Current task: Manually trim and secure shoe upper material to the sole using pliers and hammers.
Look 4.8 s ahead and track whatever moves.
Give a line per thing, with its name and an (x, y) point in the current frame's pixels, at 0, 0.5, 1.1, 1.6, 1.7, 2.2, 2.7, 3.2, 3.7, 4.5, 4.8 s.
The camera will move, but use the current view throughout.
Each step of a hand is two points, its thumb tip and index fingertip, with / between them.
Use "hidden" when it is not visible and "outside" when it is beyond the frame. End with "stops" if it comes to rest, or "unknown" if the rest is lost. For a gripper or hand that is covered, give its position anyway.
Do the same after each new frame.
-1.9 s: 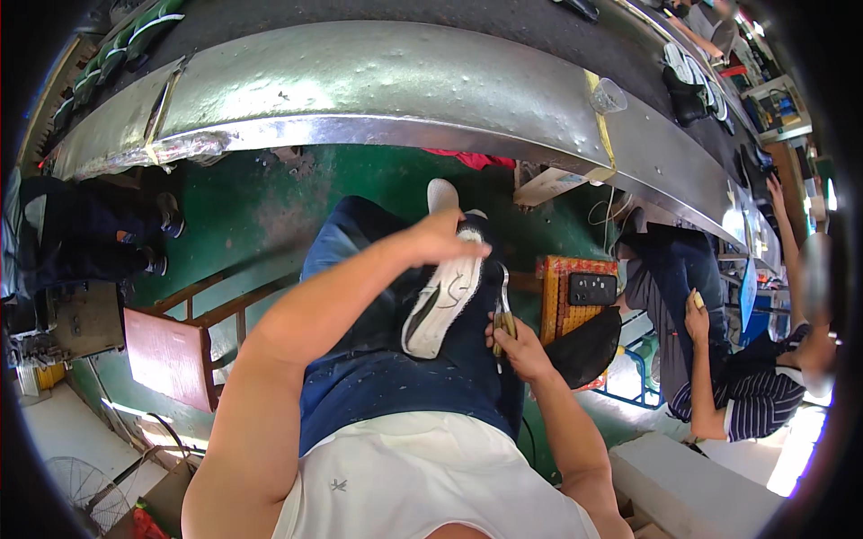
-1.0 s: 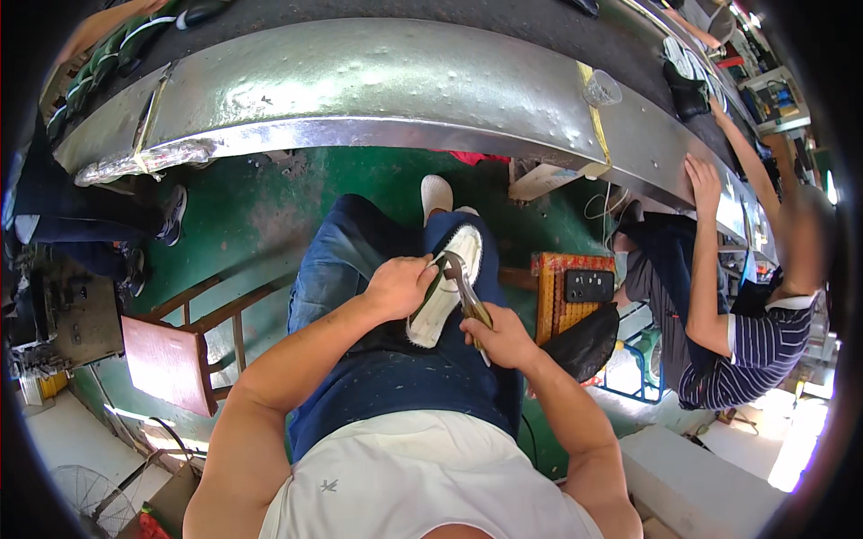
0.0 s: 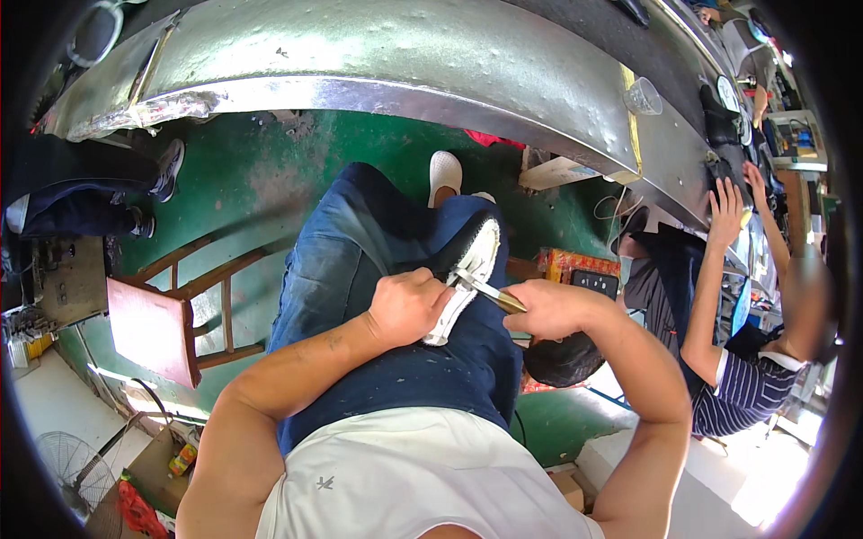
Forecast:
black ankle boot on a last: (460, 274) (447, 269) (453, 263) (451, 268) (451, 267) (451, 265) (448, 259) (453, 266) (454, 267) (447, 266) (445, 265)
metal lasting pliers: (494, 292) (488, 289) (483, 309) (490, 284) (488, 285) (485, 271) (466, 286) (504, 264) (480, 246) (470, 318) (458, 312)
left hand: (444, 289)/(437, 291) (427, 270)/(425, 245) (449, 296)/(438, 236) (449, 285)/(430, 227) (449, 283)/(430, 227) (450, 278)/(434, 226) (440, 269)/(439, 225) (450, 268)/(464, 238) (449, 269)/(432, 221) stops
right hand: (503, 326)/(518, 319) (510, 298)/(511, 285) (497, 310)/(494, 291) (513, 296)/(510, 275) (501, 307)/(498, 288) (497, 289)/(509, 285) (453, 291)/(454, 305) (506, 266)/(494, 283) (486, 255)/(491, 273) (479, 347)/(485, 339) (472, 334)/(477, 315)

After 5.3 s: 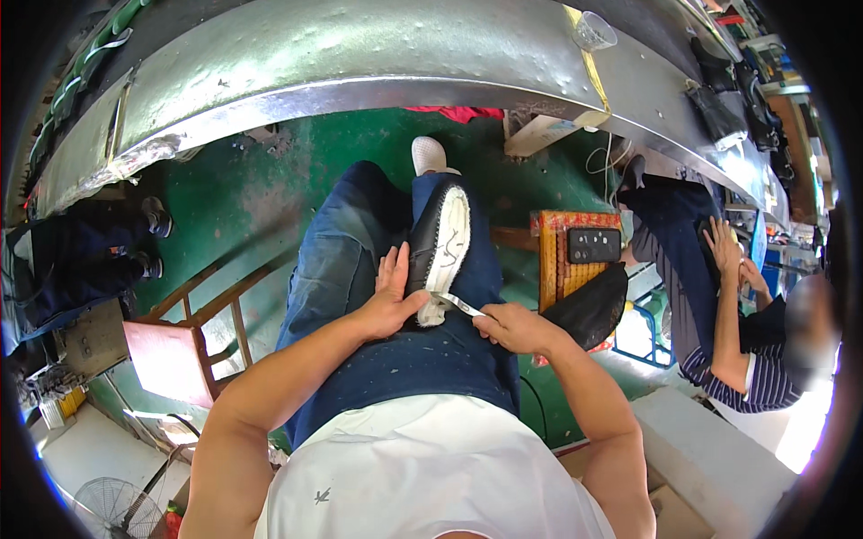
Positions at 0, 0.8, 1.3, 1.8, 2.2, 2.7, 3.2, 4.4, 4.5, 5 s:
black ankle boot on a last: (440, 251) (433, 245) (433, 242) (415, 140) (413, 88) (451, 66) outside outside stops
metal lasting pliers: (468, 310) (478, 280) (486, 269) (485, 281) (465, 309) stops
left hand: (426, 295)/(401, 243) (436, 253)/(403, 223) (446, 222)/(421, 212) (330, 91)/(406, 93) (351, 69)/(423, 72) (386, 51)/(409, 72) (314, 39)/(294, 27) unknown
right hand: (476, 319)/(483, 330) (472, 296)/(471, 301) (493, 275)/(474, 291) (475, 297)/(478, 305) (467, 302)/(475, 271) (466, 93)/(472, 57) outside (497, 29)/(524, 14) (498, 35)/(523, 18) (497, 44)/(522, 21)

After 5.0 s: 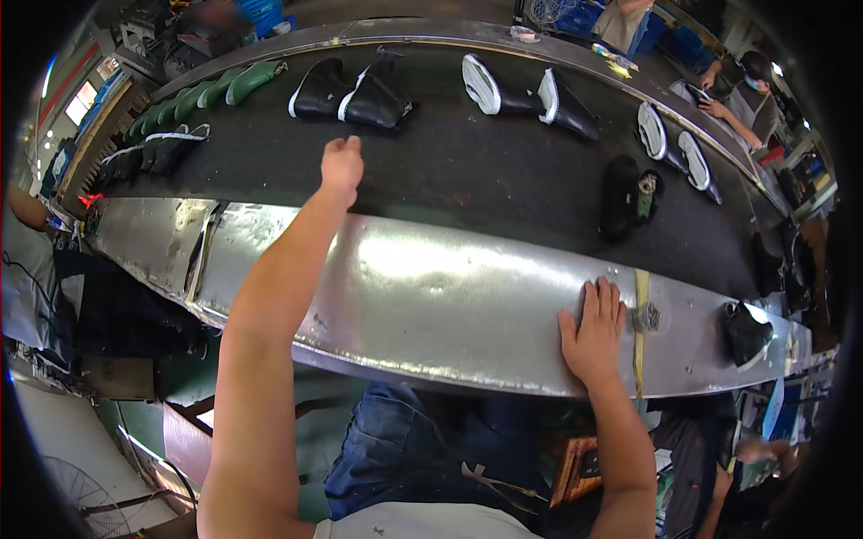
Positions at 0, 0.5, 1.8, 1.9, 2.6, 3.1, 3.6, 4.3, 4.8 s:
metal lasting pliers: (496, 485) (496, 485) (496, 485) (496, 485) (485, 494) (519, 477) (474, 466) (481, 451) (493, 467)
black ankle boot on a last: (374, 102) (397, 98) (402, 507) (388, 532) (414, 505) (417, 501) (423, 503) (428, 494) (441, 491)
left hand: (358, 137)/(348, 140) (372, 99)/(364, 107) (402, 475)/(397, 411) (409, 498)/(399, 448) (424, 462)/(426, 433) (428, 458)/(426, 427) (431, 459)/(430, 427) (439, 449)/(448, 426) (450, 449)/(466, 428)
right hand: (567, 316)/(594, 288) (565, 329)/(593, 292) (427, 520)/(443, 477) (449, 529)/(464, 493) (499, 535)/(497, 511) (509, 516)/(520, 506) (458, 512)/(453, 507) (464, 494)/(469, 492) (483, 509)/(486, 507)

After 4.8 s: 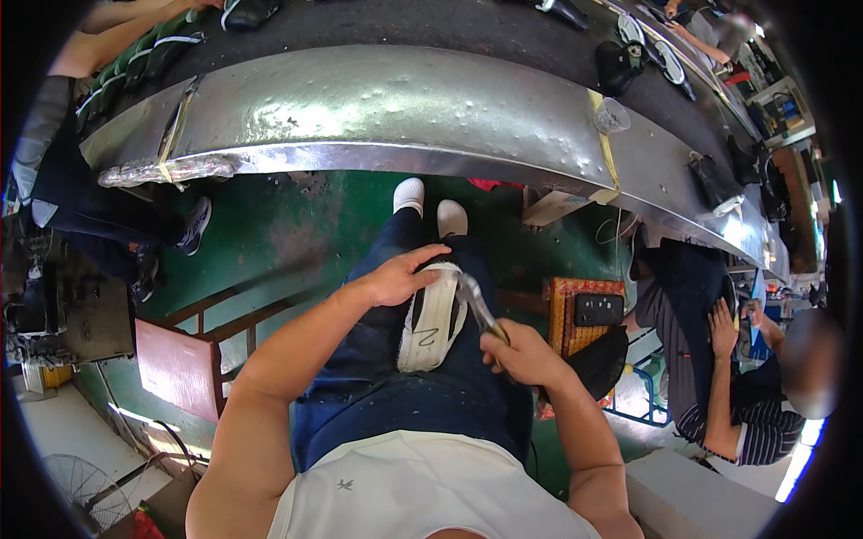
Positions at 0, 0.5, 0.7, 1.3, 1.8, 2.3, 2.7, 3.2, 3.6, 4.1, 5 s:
metal lasting pliers: (484, 315) (475, 303) (490, 315) (463, 353) (468, 349) (453, 328) (450, 334) (518, 339) (496, 339) (486, 298) (491, 189)
black ankle boot on a last: (433, 314) (436, 311) (434, 314) (449, 312) (445, 314) (437, 315) (439, 300) (429, 303) (347, 102) (408, 80) (425, 94)
left hand: (435, 277)/(449, 252) (436, 289)/(443, 257) (418, 302)/(416, 267) (429, 356)/(415, 291) (434, 359)/(411, 301) (407, 311)/(424, 307) (407, 295)/(407, 289) (436, 321)/(418, 288) (303, 106)/(336, 68) (386, 74)/(387, 46) (460, 69)/(408, 34)
right hand: (484, 338)/(486, 341) (475, 317)/(477, 326) (483, 340)/(486, 341) (488, 370)/(481, 338) (487, 373)/(484, 349) (471, 353)/(481, 342) (457, 355)/(466, 343) (508, 365)/(506, 362) (492, 356)/(488, 349) (477, 319)/(478, 320) (497, 199)/(467, 196)

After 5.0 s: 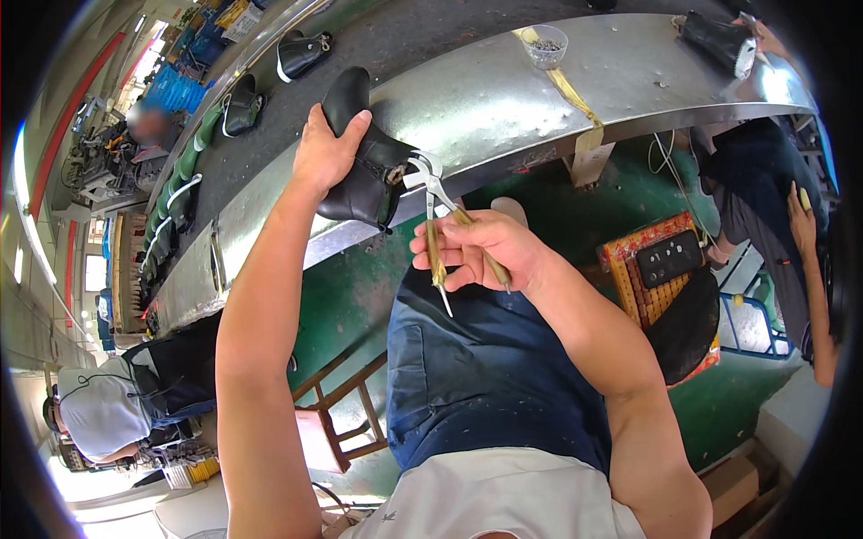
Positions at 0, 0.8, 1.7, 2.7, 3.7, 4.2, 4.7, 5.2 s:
metal lasting pliers: (441, 216) (448, 227) (484, 238) (507, 271) (552, 349) (509, 345) (522, 341) (536, 315)
black ankle boot on a last: (361, 152) (362, 156) (365, 157) (470, 344) (496, 327) (498, 330) (489, 319) (490, 316)
left hand: (367, 116)/(317, 111) (366, 119)/(323, 111) (366, 116)/(321, 104) (450, 387)/(402, 324) (487, 363)/(472, 315) (474, 349)/(472, 326) (459, 327)/(462, 315) (483, 337)/(473, 309)
right hand: (448, 224)/(422, 235) (448, 256)/(440, 258) (530, 257)/(523, 234) (511, 335)/(501, 300) (554, 379)/(554, 360) (536, 368)/(543, 347) (539, 364)/(533, 340) (549, 327)/(551, 314)

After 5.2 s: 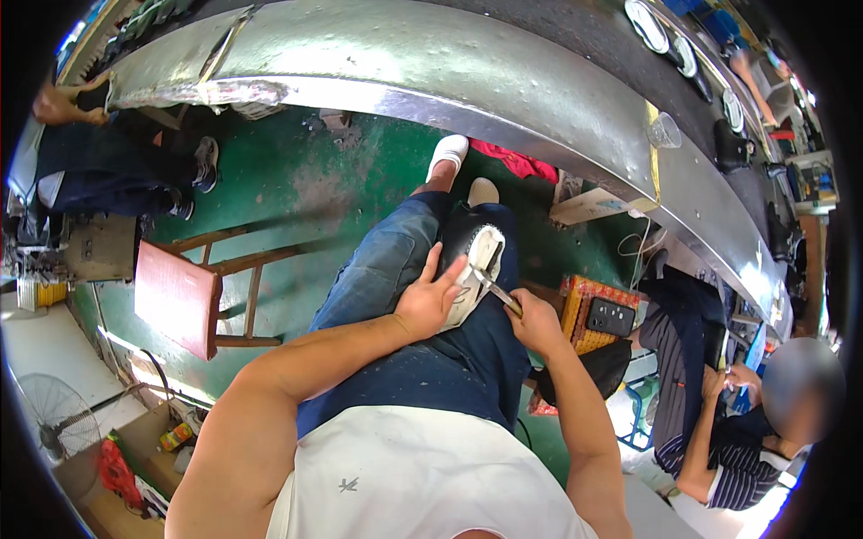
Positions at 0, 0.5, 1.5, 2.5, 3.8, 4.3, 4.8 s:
metal lasting pliers: (499, 292) (489, 256) (516, 311) (503, 304) (505, 320) (493, 289) (482, 308)
black ankle boot on a last: (469, 269) (465, 272) (467, 259) (465, 278) (484, 283) (473, 281) (471, 272)
left hand: (452, 285)/(455, 254) (455, 287)/(469, 256) (433, 297)/(452, 241) (498, 235)/(489, 242) (466, 304)/(461, 300) (449, 261)/(457, 252) (465, 275)/(457, 234)
right hand: (505, 308)/(512, 299) (499, 271)/(506, 281) (520, 318)/(503, 328) (495, 335)/(495, 334) (517, 352)/(522, 319) (510, 317)/(524, 312) (473, 332)/(471, 325)

